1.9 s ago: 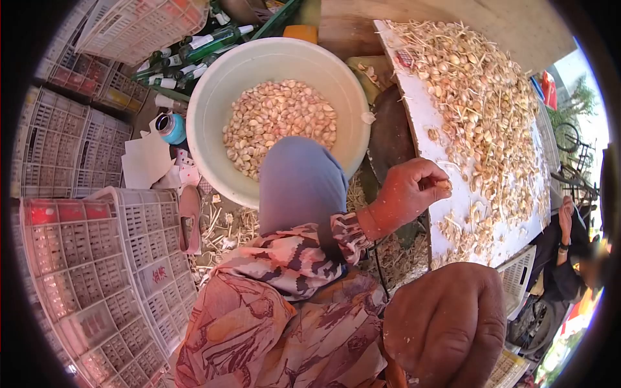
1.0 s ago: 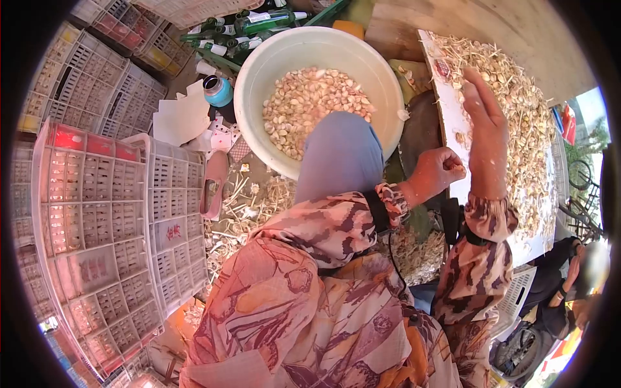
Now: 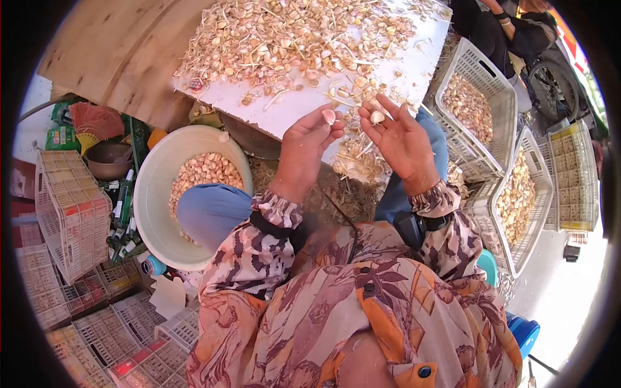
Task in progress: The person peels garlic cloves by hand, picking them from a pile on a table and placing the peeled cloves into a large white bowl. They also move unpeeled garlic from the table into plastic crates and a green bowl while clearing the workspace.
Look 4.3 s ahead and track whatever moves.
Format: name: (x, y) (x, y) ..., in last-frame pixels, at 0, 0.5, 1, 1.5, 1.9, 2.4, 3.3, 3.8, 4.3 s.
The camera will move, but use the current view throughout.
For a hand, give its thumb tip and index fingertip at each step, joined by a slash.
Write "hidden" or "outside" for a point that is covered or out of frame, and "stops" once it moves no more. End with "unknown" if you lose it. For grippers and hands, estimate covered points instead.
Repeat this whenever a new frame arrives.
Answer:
small pale garlic clove: (376, 117) (403, 146) (424, 171) (443, 197) hidden hidden hidden hidden hidden
left hand: (328, 120)/(332, 108) (383, 148)/(384, 138) (422, 194)/(424, 188) (417, 181)/(423, 176) (400, 153)/(403, 149) (359, 120)/(359, 104) (368, 167)/(371, 143) (308, 117)/(307, 109) (338, 88)/(340, 83)
right hand: (399, 106)/(376, 101) (407, 149)/(400, 142) (418, 185)/(414, 184) (452, 181)/(444, 181) (581, 238)/(583, 231) (485, 198)/(483, 193) (523, 168)/(530, 151) (400, 96)/(397, 88) (405, 90)/(402, 86)

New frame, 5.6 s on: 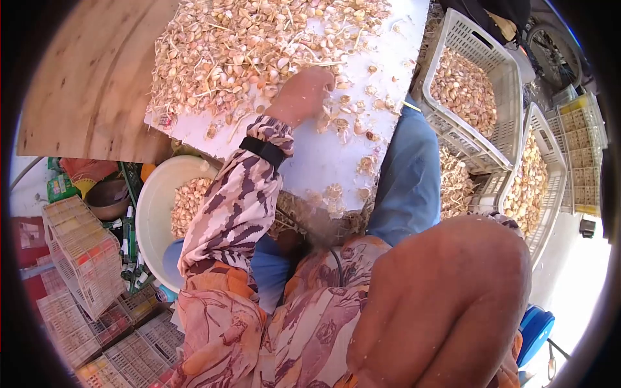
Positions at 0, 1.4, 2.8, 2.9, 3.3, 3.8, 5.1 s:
large cream garlic clove: hidden hidden hidden hidden (272, 75) (302, 104) hidden
left hand: (323, 93)/(332, 86) outside (185, 169)/(189, 158) (176, 154)/(174, 147) (274, 80)/(273, 73) (286, 105)/(297, 106) unknown
right hand: outside (341, 76)/(342, 71) (337, 80)/(318, 88) (358, 70)/(330, 77) (379, 77)/(345, 79) (313, 109)/(309, 100) (458, 193)/(445, 186)

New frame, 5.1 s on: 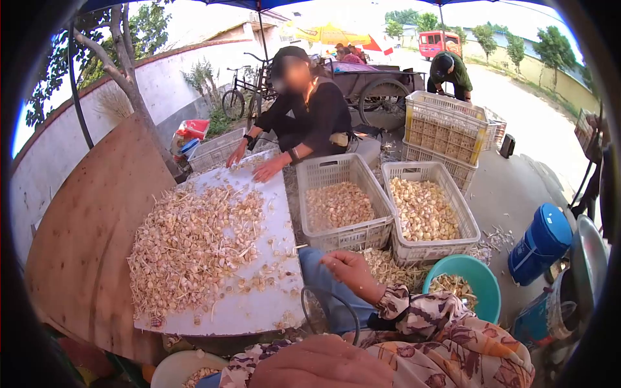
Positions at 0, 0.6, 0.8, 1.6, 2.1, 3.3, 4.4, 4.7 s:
large cream garlic clove: hidden (256, 268) (256, 284) (274, 296) (283, 301) hidden hidden (354, 284)
left hand: outside (253, 274)/(265, 256) (252, 285)/(258, 274) (215, 327)/(212, 320) (283, 309)/(279, 297) (440, 278)/(444, 265) (343, 274)/(351, 279) (346, 274)/(353, 275)
right hand: (326, 259)/(322, 262) (298, 254)/(286, 252) (266, 289)/(258, 285) (192, 331)/(193, 333) (290, 300)/(289, 303) (397, 286)/(391, 288) (361, 281)/(358, 277) (364, 275)/(360, 273)

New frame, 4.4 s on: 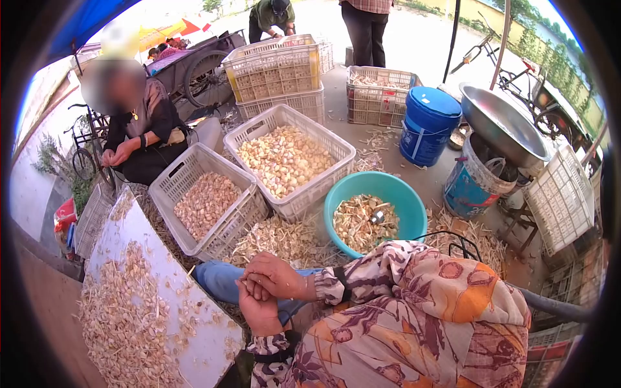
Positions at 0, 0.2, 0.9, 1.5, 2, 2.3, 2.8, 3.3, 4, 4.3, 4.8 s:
plump pale garlic clove: hidden hidden hidden hidden hidden hidden hidden (154, 322) outside outside outside
left hand: (237, 279)/(247, 279) (240, 278)/(246, 274) (215, 294)/(231, 268) (198, 339)/(197, 329) (160, 313)/(161, 310) (154, 320)/(153, 316) (181, 350)/(180, 349) (157, 326)/(154, 320) outside unknown
right hand: (254, 279)/(248, 277) (255, 268)/(251, 268) (254, 255)/(244, 268) (269, 148)/(270, 141) (158, 300)/(161, 300) (156, 308)/(157, 308) (168, 299)/(170, 306) (182, 311)/(180, 313) (176, 324)/(175, 320) (173, 317)/(174, 313) (170, 302)/(172, 300)

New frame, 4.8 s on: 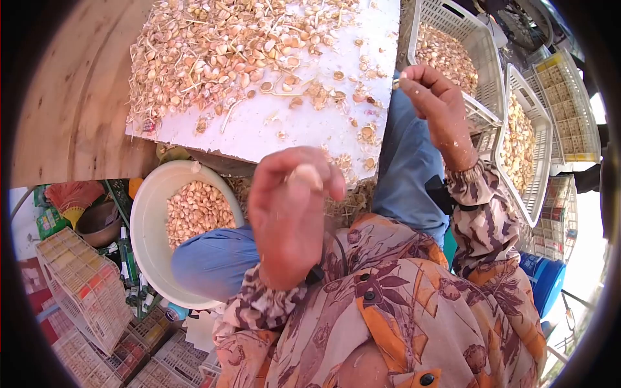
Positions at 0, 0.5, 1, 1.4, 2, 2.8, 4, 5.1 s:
plump pale garlic clove: (305, 178) (157, 214) hidden hidden hidden hidden hidden hidden
white garlic clove: hidden hidden hidden hidden hidden (269, 85) (289, 146) hidden
white garlic clove: hidden hidden hidden hidden hidden hidden (363, 131) (403, 116)
left hand: (284, 186)/(305, 165) (164, 189)/(164, 176) (346, 126)/(346, 103) (290, 62)/(293, 57) (282, 197)/(278, 189) (237, 90)/(244, 85) (290, 150)/(295, 143) outside
right hand: (406, 80)/(400, 78) (355, 76)/(352, 74) (372, 68)/(369, 66) (360, 84)/(349, 84) (198, 122)/(186, 115) (309, 101)/(306, 97) (375, 129)/(358, 132) (415, 114)/(400, 111)

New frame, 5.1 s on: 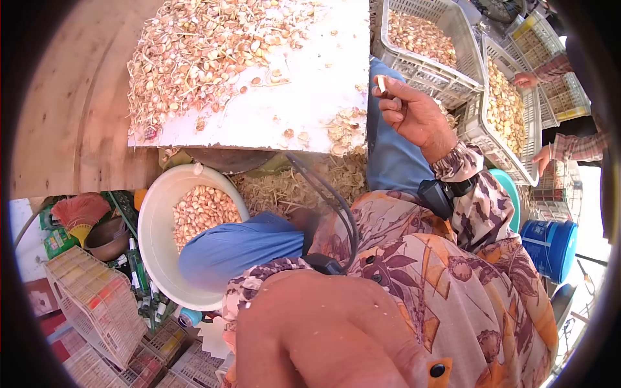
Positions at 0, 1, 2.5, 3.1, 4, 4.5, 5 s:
white garlic clove: hidden (399, 152) (405, 95) hidden hidden hidden hidden
white garlic clove: (380, 84) hidden (418, 109) (365, 127) hidden hidden hidden
papery garlic clove: hidden hidden hidden hidden (242, 66) (251, 111) (162, 144)
left hand: outside (397, 155)/(398, 143) (157, 182)/(155, 181) (313, 120)/(312, 112) (238, 58)/(240, 57) (250, 113)/(249, 113) (159, 142)/(158, 140)
right hand: (390, 80)/(377, 81) (407, 148)/(401, 154) (442, 86)/(403, 78) (363, 90)/(344, 102) (278, 54)/(274, 56) (262, 98)/(256, 101) (276, 36)/(275, 33)

